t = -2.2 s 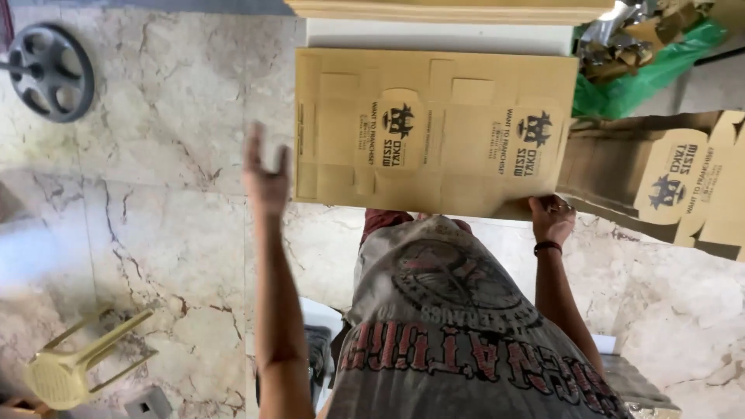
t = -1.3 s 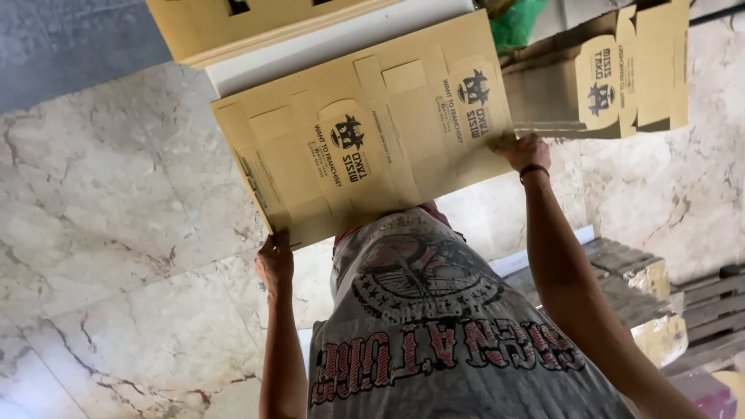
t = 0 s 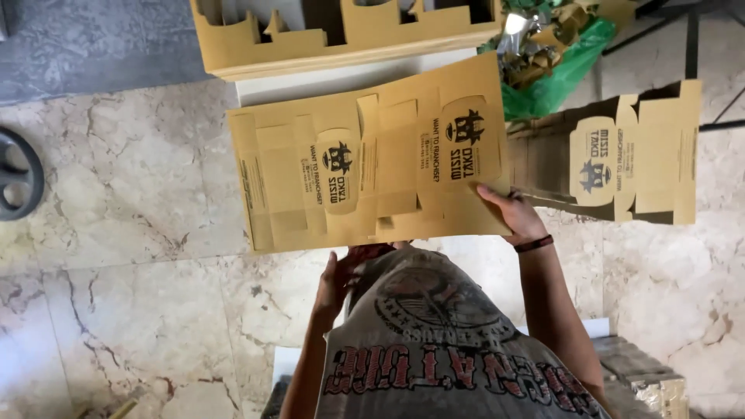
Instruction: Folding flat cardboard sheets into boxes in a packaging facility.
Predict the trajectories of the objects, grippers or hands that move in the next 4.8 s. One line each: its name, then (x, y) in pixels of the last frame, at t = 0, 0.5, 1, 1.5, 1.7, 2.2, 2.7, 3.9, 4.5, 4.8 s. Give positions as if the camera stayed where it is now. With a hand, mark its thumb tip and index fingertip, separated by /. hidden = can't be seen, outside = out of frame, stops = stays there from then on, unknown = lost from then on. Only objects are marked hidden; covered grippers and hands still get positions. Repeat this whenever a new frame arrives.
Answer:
large printed die-cut cardboard sheets: (375, 161) (365, 168) (373, 178) (369, 186) (365, 182) (369, 177) (372, 179) (374, 172) (389, 190) (386, 192)
left hand: (332, 243)/(361, 251) (299, 226)/(307, 232) (319, 248)/(329, 253) (369, 258)/(362, 265) (442, 200)/(427, 172) (462, 198)/(452, 146) (469, 206)/(457, 147) (435, 192)/(464, 162) (376, 139)/(374, 107) (387, 220)/(424, 189)
right hand: (478, 180)/(478, 174) (475, 192)/(479, 188) (473, 208)/(483, 208) (471, 216)/(480, 220) (467, 209)/(482, 218) (480, 207)/(497, 224) (481, 212)/(504, 226) (539, 161)/(555, 155) (389, 250)/(389, 256) (382, 253)/(376, 256)

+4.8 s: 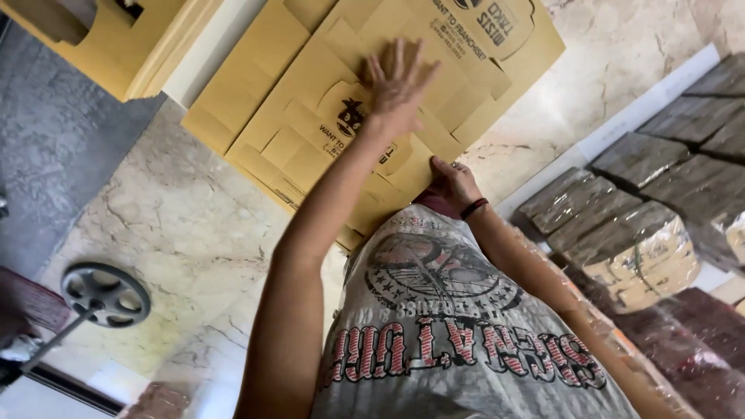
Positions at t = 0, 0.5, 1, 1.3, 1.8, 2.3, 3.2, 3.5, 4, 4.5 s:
large printed die-cut cardboard sheets: (396, 93) (396, 88) (402, 80) (399, 87) (407, 85) (406, 85) (410, 75) (409, 76) (388, 90) (371, 129)
left hand: (417, 122)/(436, 57) (428, 130)/(461, 72) (424, 123)/(460, 81) (450, 119)/(461, 52) (456, 90)/(466, 47) (489, 80)/(470, 6) (471, 55)/(474, 2) (368, 53)/(340, 13) (294, 107)/(269, 78) (351, 212)/(345, 165)
right hand: (434, 158)/(430, 165) (446, 148)/(440, 160) (455, 138)/(458, 152) (476, 136)/(456, 133) (491, 93)/(481, 110) (493, 78)/(498, 95) (497, 77)/(501, 97) (450, 138)/(467, 130) (388, 203)/(397, 204) (369, 236)/(368, 247)

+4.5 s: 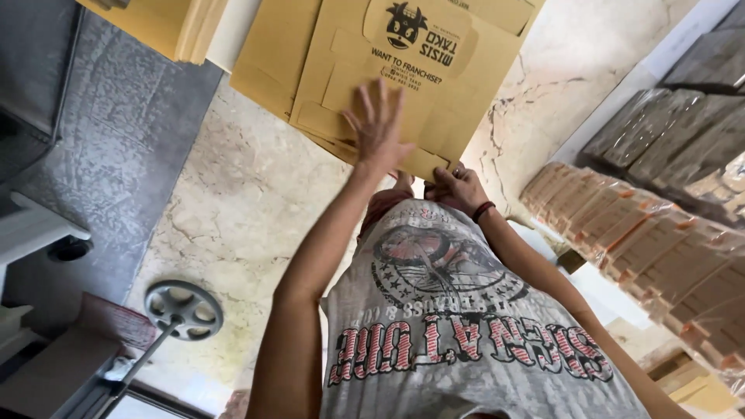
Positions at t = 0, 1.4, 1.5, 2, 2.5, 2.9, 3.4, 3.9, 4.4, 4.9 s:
large printed die-cut cardboard sheets: (419, 41) (415, 40) (416, 36) (421, 33) (420, 24) (418, 26) outside outside (470, 9) outside
left hand: (411, 144)/(398, 86) (465, 100)/(418, 38) (463, 101)/(417, 40) (435, 127)/(433, 56) (453, 106)/(429, 37) (430, 93)/(426, 43) (423, 97)/(448, 41) outside outside outside
right hand: (434, 170)/(434, 185) (455, 119)/(475, 141) (454, 120)/(476, 141) (459, 108)/(458, 126) (459, 105)/(451, 109) (452, 110)/(454, 125) (467, 100)/(463, 128) (443, 95)/(446, 104) (475, 121)/(480, 118) (616, 51)/(621, 33)

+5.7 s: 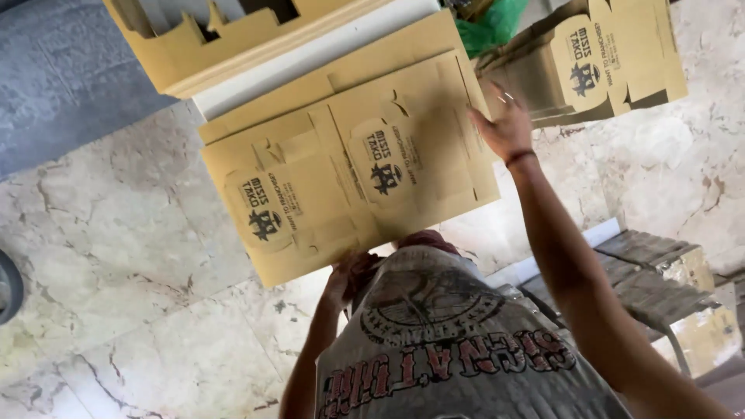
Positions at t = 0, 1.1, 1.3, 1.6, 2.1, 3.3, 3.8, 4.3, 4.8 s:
large printed die-cut cardboard sheets: (352, 169) (344, 164) (346, 165) (344, 174) (355, 172) (354, 169) (348, 174) (347, 170) (350, 153)
left hand: (359, 254)/(360, 248) (459, 163)/(447, 114) (447, 162)/(444, 120) (423, 195)/(440, 143) (411, 177)/(444, 144) (387, 170)/(434, 152) (368, 156)/(411, 145) (364, 178)/(404, 148) (446, 204)/(450, 165)
right hand: (465, 121)/(482, 90) (491, 172)/(499, 184) (500, 174)/(496, 186) (440, 197)/(431, 196) (437, 194)/(440, 212) (429, 188)/(427, 192) (409, 209)/(399, 208) (398, 211)/(404, 225) (501, 169)/(497, 181)

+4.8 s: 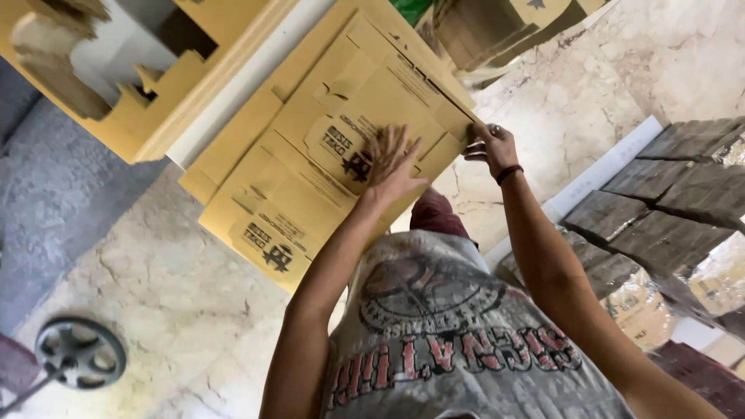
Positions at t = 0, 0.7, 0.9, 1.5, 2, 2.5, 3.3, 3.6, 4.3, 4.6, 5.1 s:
large printed die-cut cardboard sheets: (326, 157) (326, 167) (323, 169) (317, 173) (317, 181) (323, 181) (333, 165) stops
bunch of flat cardboard box blanks: hidden hidden (390, 107) (368, 113) (391, 116) (466, 77) outside outside outside outside outside
left hand: (427, 179)/(419, 138) (467, 158)/(451, 155) (467, 165)/(444, 161) (458, 179)/(425, 178) (458, 183)/(428, 178) (463, 156)/(445, 136) (520, 39)/(505, 29) outside outside outside outside
right hand: (473, 124)/(475, 136) (475, 103)/(470, 118) (444, 104)/(446, 113) (438, 117)/(446, 114) (448, 118)/(454, 106) (541, 82)/(539, 78) outside outside outside outside outside

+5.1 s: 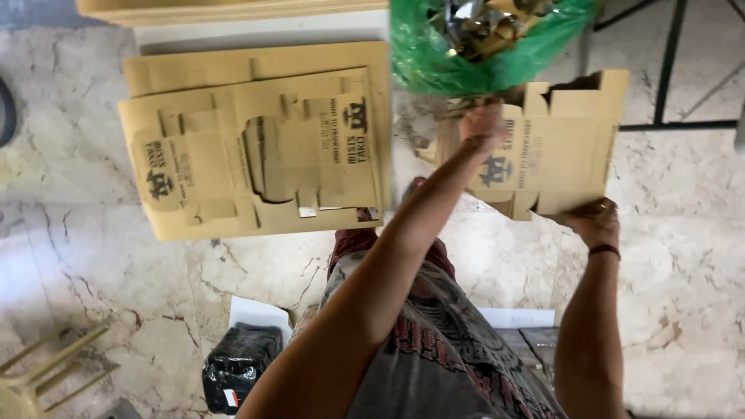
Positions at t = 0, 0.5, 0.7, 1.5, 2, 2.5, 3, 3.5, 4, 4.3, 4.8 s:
large printed die-cut cardboard sheets: (250, 154) (250, 154) (250, 154) (251, 164) (257, 152) (257, 158) (254, 160) (283, 146) (282, 150) (278, 158) (289, 157)
bunch of flat cardboard box blanks: (545, 149) (450, 174) (450, 174) (450, 174) (450, 174) (450, 174) (450, 174) (450, 174) (450, 174) (450, 174) hidden
left hand: (490, 119)/(490, 110) (270, 210)/(253, 191) (167, 224)/(152, 227) (146, 241)/(141, 222) (119, 228)/(105, 202) (134, 212)/(137, 199) (123, 209)/(136, 207) (148, 200)/(158, 195) (238, 189)/(209, 151) (246, 191)/(236, 143) (252, 199)/(247, 149)
right hand: (547, 214)/(570, 200) (502, 231)/(527, 225) (408, 223)/(417, 221) (334, 217)/(333, 226) (277, 217)/(278, 214) (242, 214)/(253, 215) (241, 220)/(256, 213) (279, 209)/(293, 202) (252, 207)/(266, 217) (243, 211)/(253, 228) (245, 214)/(257, 216)

